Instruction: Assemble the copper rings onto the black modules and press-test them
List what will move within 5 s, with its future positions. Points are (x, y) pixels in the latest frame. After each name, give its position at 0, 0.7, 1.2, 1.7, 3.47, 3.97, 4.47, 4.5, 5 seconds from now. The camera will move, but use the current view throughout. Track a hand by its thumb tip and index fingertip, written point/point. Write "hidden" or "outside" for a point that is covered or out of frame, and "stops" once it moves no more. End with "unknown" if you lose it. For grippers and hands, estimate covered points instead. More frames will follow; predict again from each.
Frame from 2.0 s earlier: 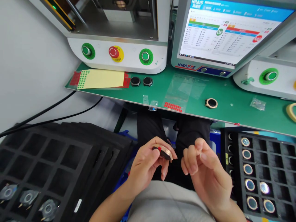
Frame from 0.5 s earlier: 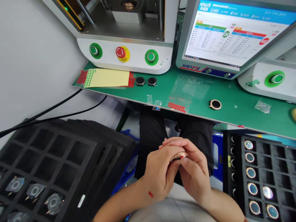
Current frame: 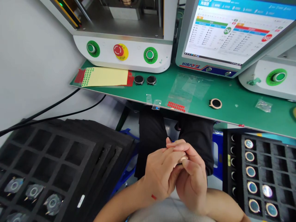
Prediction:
black watch module with copper ring: (181, 161) (179, 175) (181, 180) (178, 167) (195, 90) stops
black watch module with copper ring: (127, 2) (127, 2) (127, 2) (127, 2) hidden hidden (154, 49) (154, 49) (185, 86)
black watch module with copper ring: hidden hidden hidden hidden hidden hidden (283, 91) (282, 91) (247, 94)
left hand: (183, 162)/(191, 158) (175, 158)/(184, 177) (178, 160)/(185, 178) (179, 155)/(187, 166) unknown
right hand: (182, 158)/(176, 152) (173, 191)/(193, 170) (175, 202)/(196, 177) (176, 194)/(198, 164) unknown

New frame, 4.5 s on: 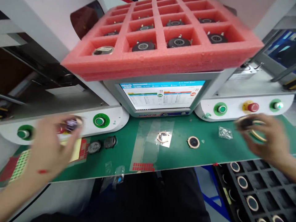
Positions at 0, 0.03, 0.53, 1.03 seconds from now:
black watch module with copper ring: (163, 137) (163, 137) (163, 137) (156, 138)
black watch module with copper ring: (91, 133) (92, 133) (147, 146) hidden
black watch module with copper ring: (230, 130) (230, 130) (207, 134) (206, 133)

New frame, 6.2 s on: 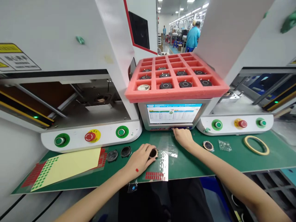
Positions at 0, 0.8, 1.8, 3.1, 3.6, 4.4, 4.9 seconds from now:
black watch module with copper ring: (153, 153) hidden hidden outside outside (285, 217) hidden
left hand: (155, 157)/(157, 151) outside outside outside outside/(183, 219) outside/(212, 216) (198, 218)/(200, 213)
right hand: (172, 133)/(175, 131) outside unknown

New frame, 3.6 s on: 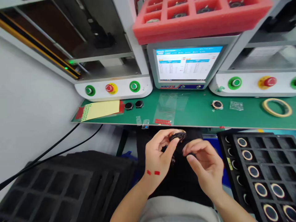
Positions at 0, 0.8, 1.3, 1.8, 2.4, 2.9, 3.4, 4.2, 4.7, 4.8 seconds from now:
black watch module with copper ring: (178, 136) (268, 162) hidden hidden (170, 149) (167, 155) (170, 154) (271, 169) stops
clear protective film: (146, 124) (146, 124) (146, 124) (146, 124) (158, 146) (167, 155) (170, 152) hidden hidden hidden
left hand: (177, 137)/(179, 133) (207, 151)/(205, 149) (193, 146)/(195, 144) (142, 126)/(146, 131) (154, 149)/(151, 153) (167, 153)/(161, 159) (167, 154)/(160, 155) (183, 151)/(177, 148) (179, 153)/(178, 152) (176, 154)/(176, 153)
right hand: (185, 155)/(190, 152) (270, 162)/(268, 162) unknown

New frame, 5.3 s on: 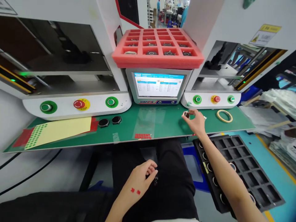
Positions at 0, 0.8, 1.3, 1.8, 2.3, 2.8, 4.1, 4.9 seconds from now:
black watch module with copper ring: (187, 115) (149, 169) (150, 178) (149, 180) (148, 182) (143, 166) (140, 54) hidden
left hand: (157, 169)/(158, 170) (154, 170)/(153, 167) (151, 181)/(153, 174) (151, 184)/(153, 176) (149, 184)/(151, 178) (143, 166)/(143, 161) (141, 52)/(138, 48) (164, 18)/(159, 21)
right hand: (181, 114)/(187, 111) (161, 170)/(158, 170) (162, 175)/(157, 179) (161, 179)/(154, 180) (161, 177)/(155, 182) (159, 175)/(156, 179) (158, 157)/(157, 159) (160, 152)/(157, 157)

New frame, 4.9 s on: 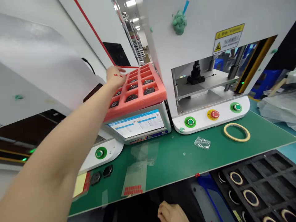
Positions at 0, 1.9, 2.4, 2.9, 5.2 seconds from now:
right hand: (158, 213)/(158, 216) outside/(163, 215) outside/(162, 216) outside/(163, 217) unknown

